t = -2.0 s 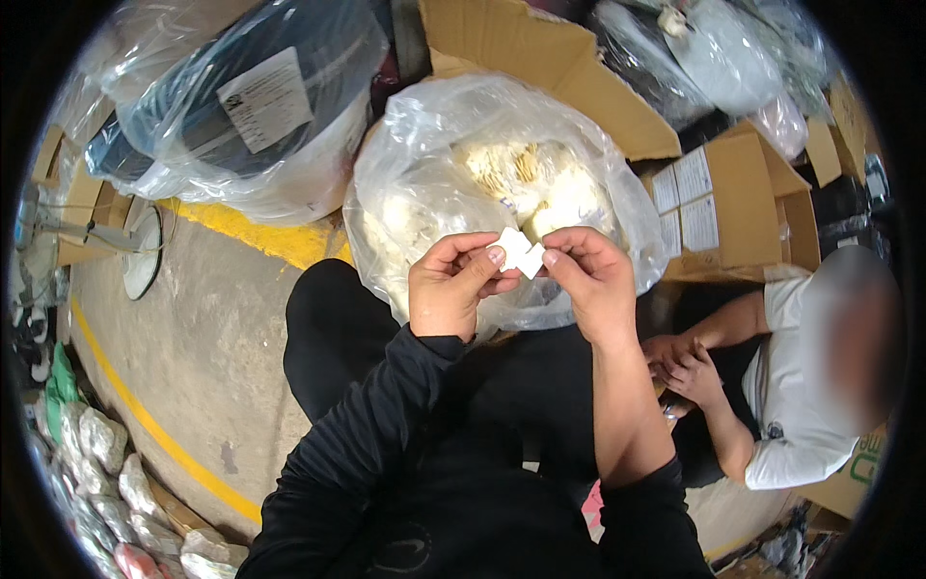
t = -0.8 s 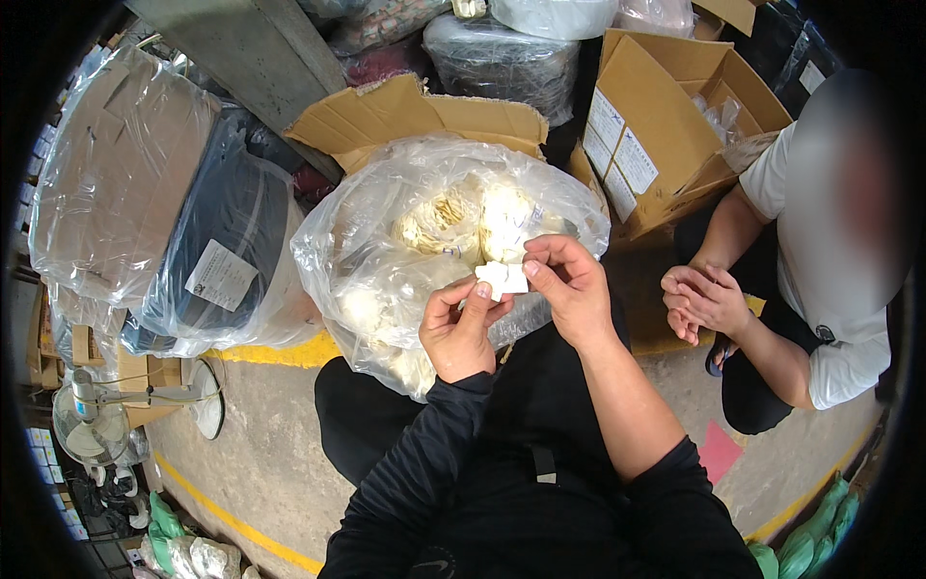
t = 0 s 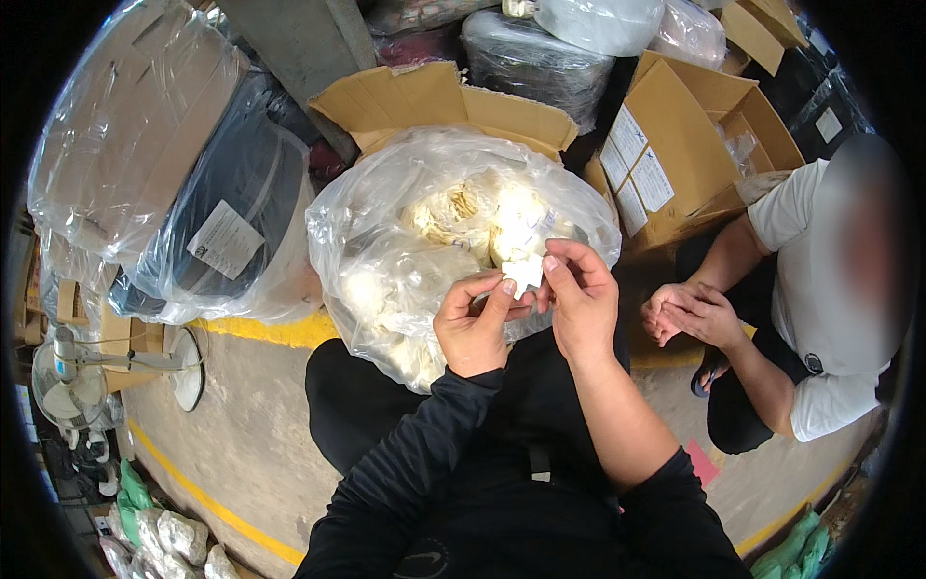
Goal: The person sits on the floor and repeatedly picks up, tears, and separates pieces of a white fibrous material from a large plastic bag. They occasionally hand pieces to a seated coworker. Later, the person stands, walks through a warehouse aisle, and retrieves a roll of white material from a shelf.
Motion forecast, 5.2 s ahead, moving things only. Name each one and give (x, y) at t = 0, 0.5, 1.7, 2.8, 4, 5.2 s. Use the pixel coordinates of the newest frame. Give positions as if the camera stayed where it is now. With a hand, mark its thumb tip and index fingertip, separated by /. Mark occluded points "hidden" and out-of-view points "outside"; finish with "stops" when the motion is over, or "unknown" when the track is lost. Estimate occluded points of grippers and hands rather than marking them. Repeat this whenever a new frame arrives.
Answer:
small stack of white fabric pieces: (517, 275) (513, 270) (667, 284) (627, 259) (677, 305) (677, 305)
single white fabric piece: (534, 269) (551, 252) (512, 275) (503, 276) hidden (662, 195)
left hand: (506, 284)/(499, 278) (504, 279)/(493, 263) (633, 292)/(631, 238) (606, 278)/(568, 209) (593, 275)/(604, 254) (458, 305)/(452, 282)
right hand: (549, 261)/(547, 247) (568, 249)/(566, 236) (543, 278)/(528, 259) (527, 290)/(518, 265) (543, 265)/(533, 257) (675, 215)/(668, 220)

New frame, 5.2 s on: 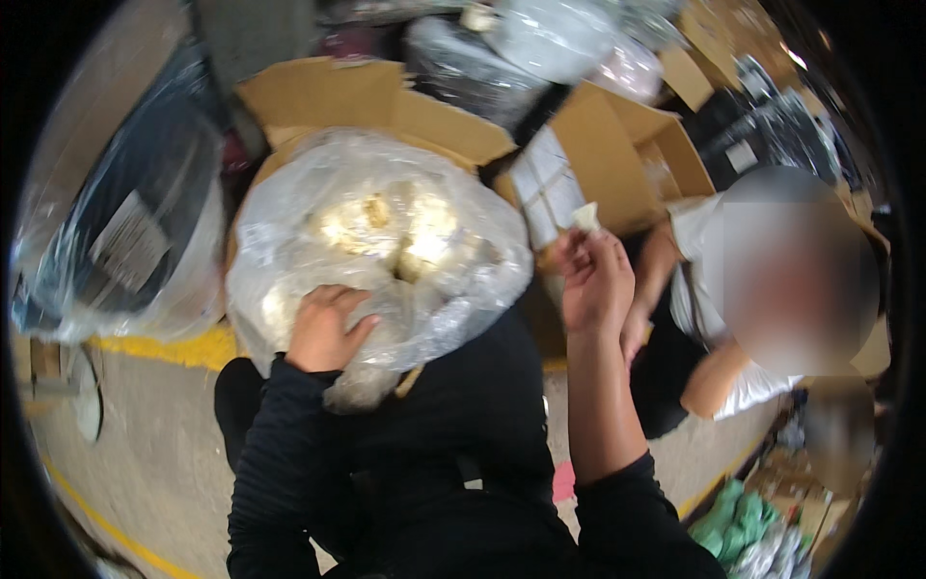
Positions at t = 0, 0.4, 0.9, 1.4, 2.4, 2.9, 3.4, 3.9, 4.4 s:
single white fabric piece: (586, 217) (654, 257) hidden hidden hidden hidden hidden hidden hidden
large clear plastic bag: (376, 253) (376, 260) (378, 257) (374, 257) (357, 258) (382, 266) (389, 279) (390, 289) (394, 288)
small clear bag of cream pieces: (359, 224) (359, 224) (359, 224) (359, 224) (359, 224) (356, 227) (357, 242) (368, 247) (371, 240)
left hand: (373, 320)/(365, 295) (368, 320)/(362, 298) (375, 318)/(367, 296) (366, 275)/(354, 264) (323, 187)/(317, 183) (380, 239)/(369, 226) (351, 252)/(346, 240) (359, 240)/(355, 231) (372, 232)/(368, 210)
right hand: (597, 235)/(590, 240) (649, 269)/(641, 264) (639, 297)/(630, 289) (601, 266)/(591, 257) (382, 199)/(383, 201) (441, 225)/(436, 215) (417, 188)/(429, 171) (451, 233)/(459, 214) (523, 259)/(538, 251)

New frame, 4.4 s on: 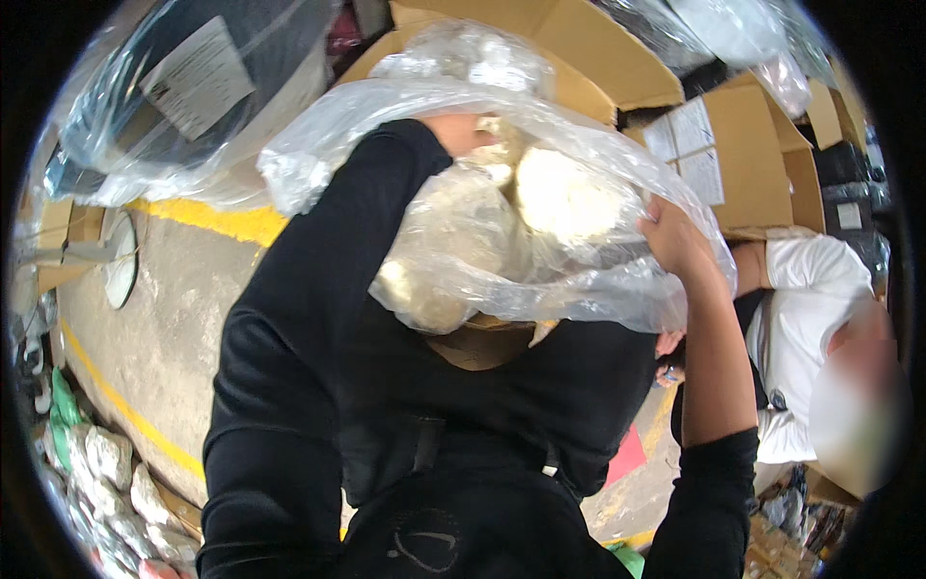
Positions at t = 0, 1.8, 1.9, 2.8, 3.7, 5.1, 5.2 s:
large clear plastic bag: (499, 206) (517, 193) (516, 191) (498, 191) (497, 176) stops
small clear bag of cream pieces: (570, 198) (561, 187) (562, 189) (546, 187) (552, 207) (546, 179) (546, 182)
small clear bag of cream pieces: (489, 146) hidden hidden (476, 124) stops
left hand: (494, 138)/(493, 115) (551, 110)/(534, 101) (554, 116)/(542, 102) (482, 324)/(483, 314) (525, 198)/(527, 155) (522, 230)/(530, 210) (512, 228)/(516, 210)
right hand: (646, 222)/(660, 219) (635, 153)/(632, 139) (635, 162)/(635, 150) (568, 218)/(569, 175) (569, 208)/(570, 198) (559, 215)/(566, 182) (557, 220)/(561, 188)

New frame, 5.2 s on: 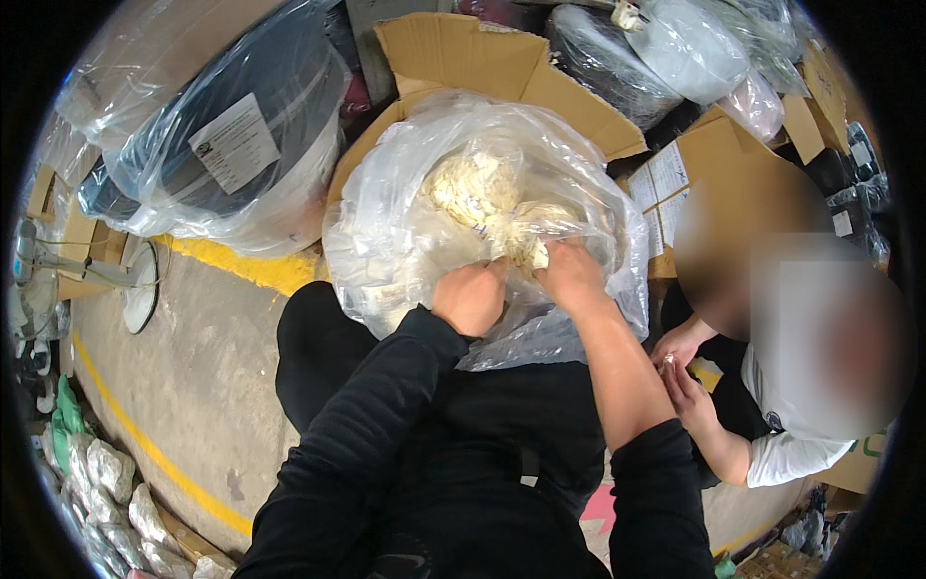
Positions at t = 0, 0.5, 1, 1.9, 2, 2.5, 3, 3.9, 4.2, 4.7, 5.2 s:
handful of white fabric pieces: (540, 255) (551, 253) (564, 242) (542, 277) (540, 279) (530, 283) (529, 283) (547, 297) stops
small bunch of white fabric pieces: hidden hidden hidden (497, 258) (495, 256) (496, 255) (497, 258) (513, 261) (509, 258) (514, 260) (521, 273)
left hand: (501, 280)/(505, 264) (499, 267)/(509, 246) (505, 260)/(513, 243) (487, 254)/(492, 241) (486, 255)/(492, 239) (483, 255)/(489, 242) (484, 257)/(490, 246) (507, 263)/(510, 251) (501, 262)/(504, 245) (512, 267)/(513, 251) (518, 277)/(519, 266)
right hand: (545, 271)/(549, 242) (549, 248)/(557, 234) (564, 230)/(566, 224) (551, 264)/(541, 257) (541, 267)/(533, 262) (535, 268)/(518, 274) (536, 272)/(520, 274) (549, 278)/(542, 258) (554, 269)/(544, 256) (552, 272)/(547, 258) (555, 276)/(549, 262)

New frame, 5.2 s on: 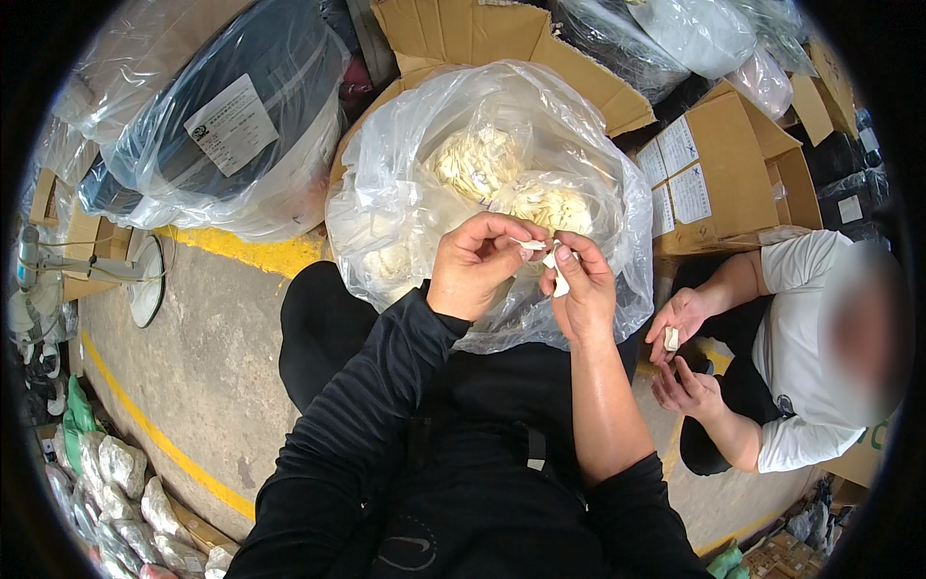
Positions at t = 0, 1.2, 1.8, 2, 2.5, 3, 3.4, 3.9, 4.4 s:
handful of white fabric pieces: (557, 269) (552, 270) (552, 261) (561, 261) (555, 258) (557, 260) (543, 260) (537, 255) (544, 260)
small bunch of white fabric pieces: (530, 246) (528, 254) (517, 253) (527, 264) (525, 253) (517, 254) (508, 263) (508, 264) (503, 277)
left hand: (527, 250)/(527, 239) (527, 243)/(527, 245) (523, 241)/(523, 235) (525, 245)/(530, 247) (525, 248)/(525, 241) (520, 241)/(523, 238) (515, 239)/(515, 237) (514, 241)/(514, 237) (507, 219)/(523, 263)
right hand: (564, 250)/(558, 237) (553, 253)/(548, 240) (557, 255)/(557, 240) (563, 257)/(561, 242) (559, 252)/(554, 243) (559, 237)/(555, 247) (547, 243)/(544, 252) (538, 247)/(538, 251) (544, 260)/(546, 264)

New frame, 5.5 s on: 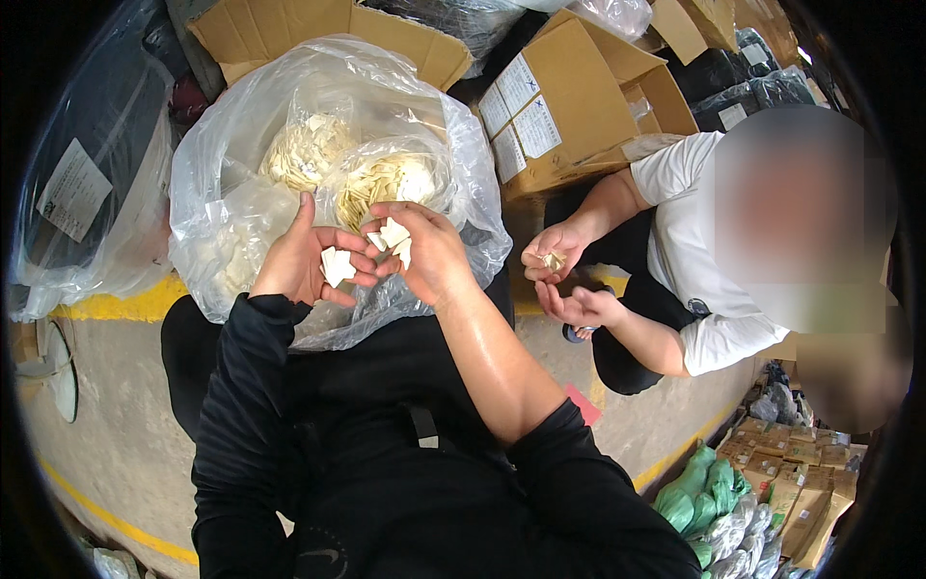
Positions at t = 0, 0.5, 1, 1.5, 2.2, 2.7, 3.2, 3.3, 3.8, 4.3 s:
handful of white fabric pieces: (394, 240) (391, 241) (391, 243) (394, 243) (396, 243) (401, 242) (413, 222) (412, 222) (416, 221) (423, 235)
small bunch of white fabric pieces: (337, 266) (339, 264) (338, 263) (340, 265) (340, 265) (331, 249) (327, 229) stops
left hand: (299, 191)/(363, 250) (303, 193)/(364, 250) (302, 192)/(365, 250) (306, 194)/(366, 252) (308, 192)/(365, 256) (290, 191)/(351, 229) (262, 196)/(340, 179) (257, 199)/(336, 177) (254, 202)/(337, 184) (251, 205)/(333, 176)
right hand: (396, 207)/(375, 210) (391, 211)/(373, 212) (390, 210)/(372, 215) (394, 210)/(374, 214) (393, 209)/(375, 214) (404, 213)/(382, 210) (419, 210)/(402, 189) (418, 210)/(401, 188) (429, 204)/(403, 182) (412, 205)/(404, 198)

